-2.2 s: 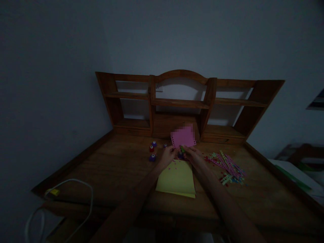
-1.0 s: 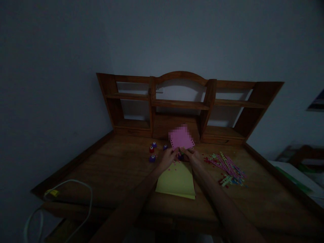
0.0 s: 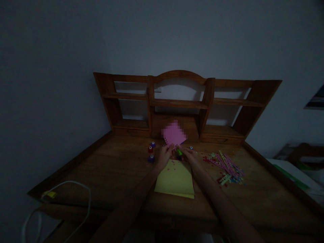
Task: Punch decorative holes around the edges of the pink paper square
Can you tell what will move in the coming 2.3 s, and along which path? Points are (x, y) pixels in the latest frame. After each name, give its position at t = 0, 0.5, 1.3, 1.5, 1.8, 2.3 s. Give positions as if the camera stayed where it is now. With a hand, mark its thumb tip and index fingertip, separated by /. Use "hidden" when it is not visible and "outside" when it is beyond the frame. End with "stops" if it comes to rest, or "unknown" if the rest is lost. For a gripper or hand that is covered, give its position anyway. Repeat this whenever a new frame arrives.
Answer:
left hand: (174, 144)/(173, 152) (173, 144)/(173, 152) (174, 144)/(174, 152) (174, 144)/(173, 152) (173, 143)/(173, 148) (168, 141)/(170, 143)

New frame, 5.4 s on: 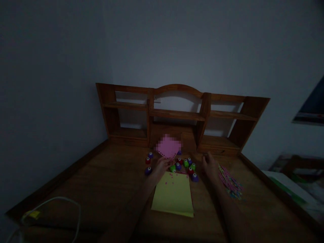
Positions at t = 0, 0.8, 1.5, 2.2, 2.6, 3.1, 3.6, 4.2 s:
purple craft punch: (189, 161) (189, 161) (189, 161) (189, 161) (190, 162) (195, 161) (193, 156) (186, 164)
right hand: (204, 157)/(202, 156) (200, 159)/(197, 157) (202, 159)/(199, 156) (201, 160)/(198, 158) (191, 163)/(189, 157) (193, 164)/(191, 158) (194, 155)/(190, 155) (183, 168)/(184, 159)

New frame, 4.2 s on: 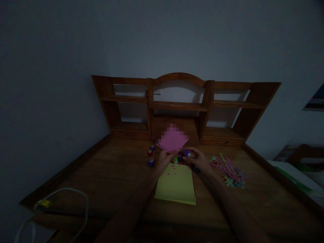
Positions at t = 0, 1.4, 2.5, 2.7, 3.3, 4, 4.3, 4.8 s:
pink paper square: (173, 139) (178, 140) (180, 144) (180, 145) (180, 145) (180, 143) stops
left hand: (177, 151)/(176, 153) (179, 151)/(180, 153) (183, 155)/(183, 156) (183, 156)/(183, 154) (183, 157)/(182, 157) (182, 155)/(181, 158) (180, 154)/(179, 157) (181, 154)/(181, 154)
right hand: (185, 159)/(185, 151) (185, 159)/(185, 151) (186, 154)/(186, 157) (186, 155)/(186, 157) (186, 155)/(188, 159) (187, 154)/(187, 157) (188, 152)/(186, 153) (188, 152)/(187, 152)

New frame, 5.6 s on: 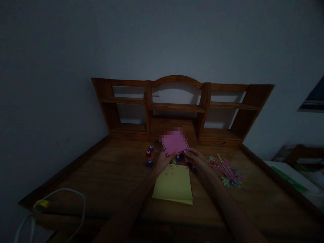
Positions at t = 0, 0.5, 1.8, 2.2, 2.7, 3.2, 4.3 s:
purple craft punch: (185, 152) (183, 155) (182, 156) (182, 156) (184, 154) (188, 152) (192, 148)
right hand: (186, 152)/(185, 151) (183, 154)/(183, 156) (183, 154)/(184, 159) (183, 155)/(183, 156) (185, 151)/(183, 156) (189, 146)/(186, 153) (196, 144)/(188, 149)

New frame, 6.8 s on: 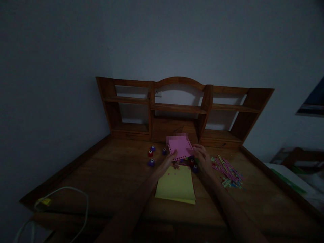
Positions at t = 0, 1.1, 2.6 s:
left hand: (178, 151)/(182, 159) (175, 149)/(177, 153) (176, 151)/(177, 152)

